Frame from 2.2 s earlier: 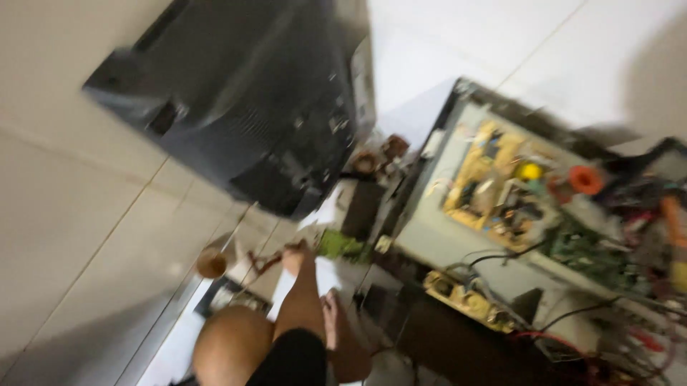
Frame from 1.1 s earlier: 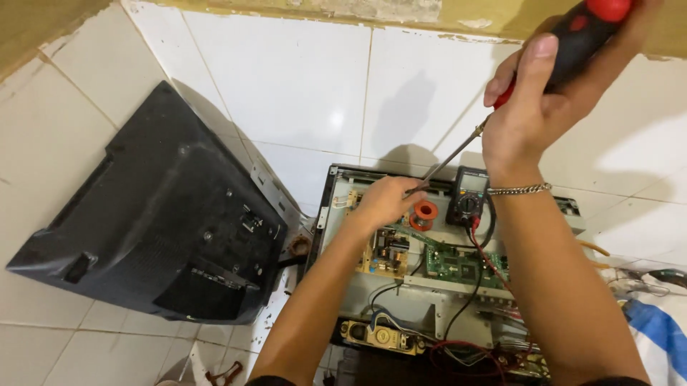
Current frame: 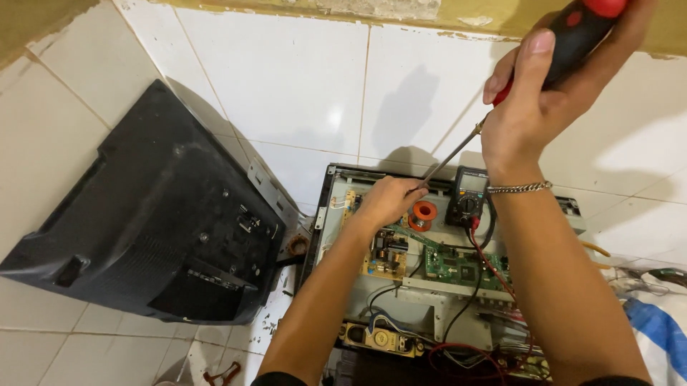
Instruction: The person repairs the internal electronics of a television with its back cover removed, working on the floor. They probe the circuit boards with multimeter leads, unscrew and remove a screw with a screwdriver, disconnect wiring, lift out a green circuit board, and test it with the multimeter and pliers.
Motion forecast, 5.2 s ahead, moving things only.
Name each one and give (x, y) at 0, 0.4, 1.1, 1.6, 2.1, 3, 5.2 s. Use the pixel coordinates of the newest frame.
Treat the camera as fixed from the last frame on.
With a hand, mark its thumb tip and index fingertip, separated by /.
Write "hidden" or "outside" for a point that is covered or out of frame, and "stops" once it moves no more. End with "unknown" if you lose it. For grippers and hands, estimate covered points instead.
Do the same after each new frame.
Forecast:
long screwdriver with red and black handle: (483, 123) (476, 104) (439, 85) (439, 81) (441, 72) (456, 80) outside
left hand: (423, 193)/(422, 192) (422, 190)/(421, 189) (418, 162)/(427, 142) (425, 155)/(416, 152) (423, 156)/(421, 149) (426, 177)/(405, 168) (216, 347)/(224, 353)
right hand: (541, 36)/outside outside outside (430, 99)/(428, 80) (430, 111)/(426, 81) (433, 117)/(427, 93) (577, 337)/(579, 344)

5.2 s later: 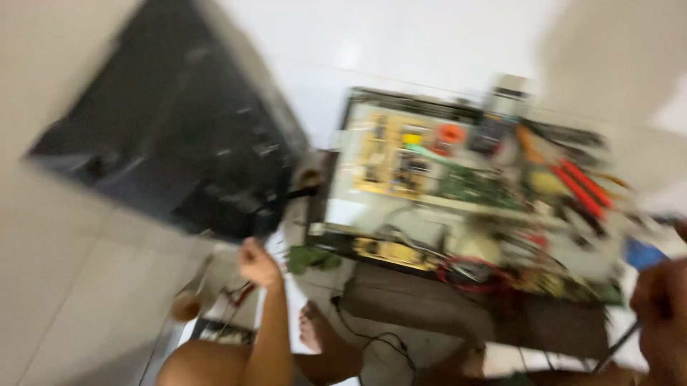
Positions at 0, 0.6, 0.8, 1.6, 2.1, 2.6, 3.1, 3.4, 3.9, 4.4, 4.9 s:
long screwdriver with red and black handle: (633, 330) (489, 274) (455, 276) (455, 268) stops
green and tan power circuit board: (395, 157) (395, 157) (395, 157) (395, 157) (406, 111) (390, 101) (376, 52) (367, 55) (396, 67) (413, 86) (405, 89)
left hand: (249, 242)/(256, 248) (452, 284)/(455, 256) (427, 275)/(427, 258) (426, 203)/(411, 176) (419, 112)/(396, 108) (399, 103)/(381, 97) (378, 81)/(376, 101) (366, 81)/(373, 95) (390, 89)/(374, 93) (411, 95)/(393, 97) (362, 89)/(367, 90)
right hand: (649, 276)/(652, 282) (513, 299)/(507, 289) (484, 288)/(476, 281) (495, 282)/(490, 275) (487, 283)/(486, 276) (485, 282)/(487, 276) (484, 283)/(484, 270) (483, 281)/(485, 267) (492, 243)/(498, 218) (416, 151)/(417, 104) (415, 132)/(412, 110)

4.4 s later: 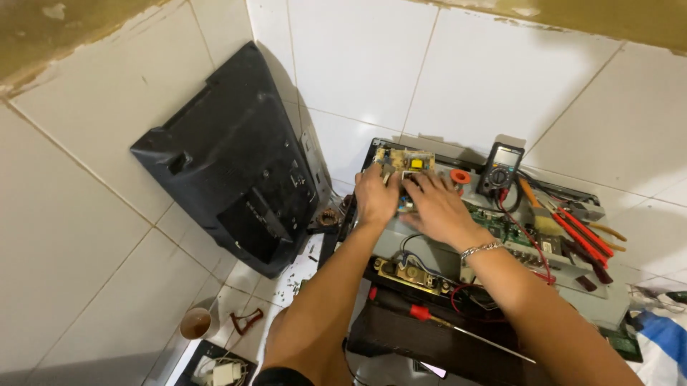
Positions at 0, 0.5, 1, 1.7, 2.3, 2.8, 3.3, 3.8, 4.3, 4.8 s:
green and tan power circuit board: (404, 175) (395, 179) (397, 188) (399, 188) (401, 189) (407, 184) stops
left hand: (399, 175)/(386, 176) (363, 169)/(367, 171) (373, 200)/(371, 195) (374, 208)/(369, 209) (372, 208)/(371, 210) (367, 197)/(367, 200) (379, 158)/(381, 153) (382, 164)/(380, 166) (381, 168)/(378, 172) (379, 168)/(377, 172)
right hand: (404, 215)/(403, 180) (402, 201)/(400, 186) (412, 221)/(406, 200) (411, 223)/(400, 188) (411, 227)/(405, 196) (412, 223)/(408, 192) (411, 221)/(407, 193) (413, 221)/(406, 195) stops

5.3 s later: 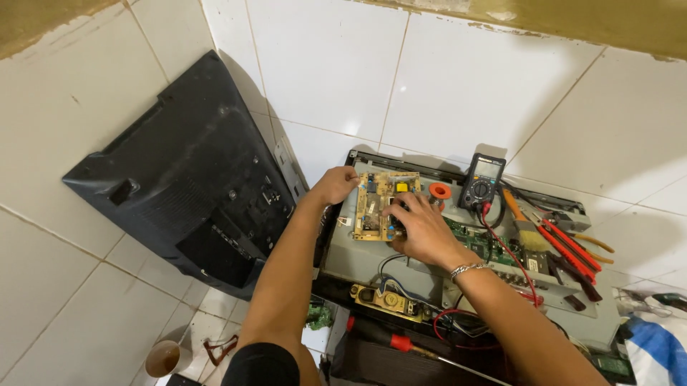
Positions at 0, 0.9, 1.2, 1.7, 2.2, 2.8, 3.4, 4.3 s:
green and tan power circuit board: (386, 206) (385, 206) (385, 206) (385, 203) (384, 200) (444, 160) (485, 200) (479, 198)
left hand: (356, 180)/(355, 185) (357, 180)/(355, 183) (357, 177)/(354, 186) (356, 175)/(354, 184) (351, 169)/(348, 166) (340, 155)/(344, 151) (412, 175)/(432, 187) (437, 159)/(453, 178)
right hand: (397, 242)/(387, 215) (396, 242)/(386, 216) (395, 244)/(384, 211) (395, 241)/(382, 212) (388, 236)/(380, 210) (472, 171)/(466, 157) (579, 202)/(532, 197) (541, 198)/(516, 197)

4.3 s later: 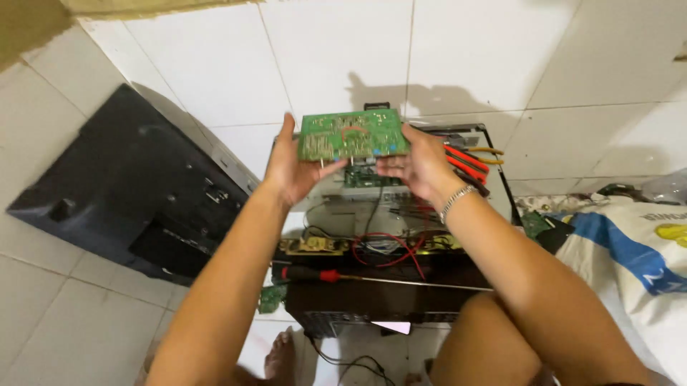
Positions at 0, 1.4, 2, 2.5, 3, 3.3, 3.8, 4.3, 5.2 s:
green and tan power circuit board: (352, 135) (322, 136) (329, 135) (327, 129) (319, 125) (320, 124) (325, 104) (306, 96) (315, 100)
dark-handled needle-nose pliers: (470, 182) (470, 182) (470, 182) (470, 182) (454, 179) (461, 159) (380, 116) (380, 142) (370, 145)
left hand: (288, 106)/(327, 123) (278, 106)/(280, 145) (287, 106)/(293, 137) (283, 102)/(290, 132) (267, 102)/(282, 128) (280, 118)/(291, 125) (302, 74)/(292, 100) (314, 71)/(288, 95) (342, 84)/(307, 95)
right hand: (407, 121)/(393, 127) (471, 153)/(463, 145) (481, 176)/(478, 161) (487, 162)/(482, 158) (467, 184)/(467, 180) (480, 160)/(491, 156) (412, 124)/(402, 119) (391, 168)/(395, 165) (383, 167)/(388, 174)

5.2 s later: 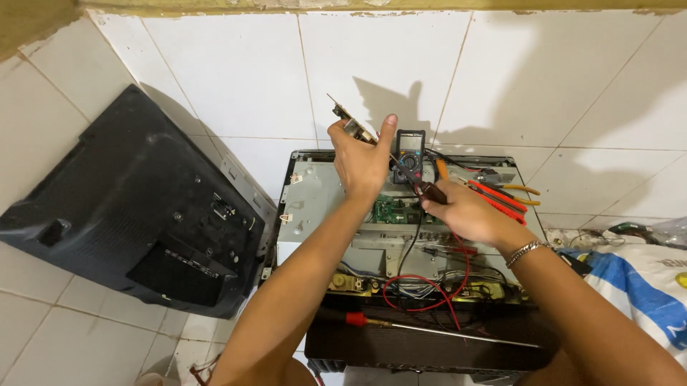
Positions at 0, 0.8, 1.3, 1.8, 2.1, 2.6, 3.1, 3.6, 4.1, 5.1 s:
green and tan power circuit board: (360, 131) (360, 127) (375, 127) (368, 136) (370, 133) (368, 143) (369, 153) (368, 121) (369, 130) (370, 142)
dark-handled needle-nose pliers: (421, 184) (414, 189) (436, 174) (429, 176) (427, 174) (425, 180) (432, 188) (439, 160) (441, 162) (437, 176)
left hand: (392, 118)/(349, 124) (387, 117)/(348, 124) (377, 117)/(350, 122) (369, 141)/(354, 140) (362, 133)/(358, 142) (366, 137)/(356, 149) (377, 152)/(360, 155) (375, 129)/(360, 135) (361, 130)/(357, 135) (370, 142)/(361, 146)
right hand: (427, 205)/(430, 210) (419, 210)/(418, 215) (439, 197)/(445, 191) (441, 201)/(445, 187) (442, 203)/(444, 187) (442, 206)/(443, 191) (440, 210)/(445, 202) (442, 187)/(448, 191) (450, 191)/(454, 182) (445, 200)/(451, 191)

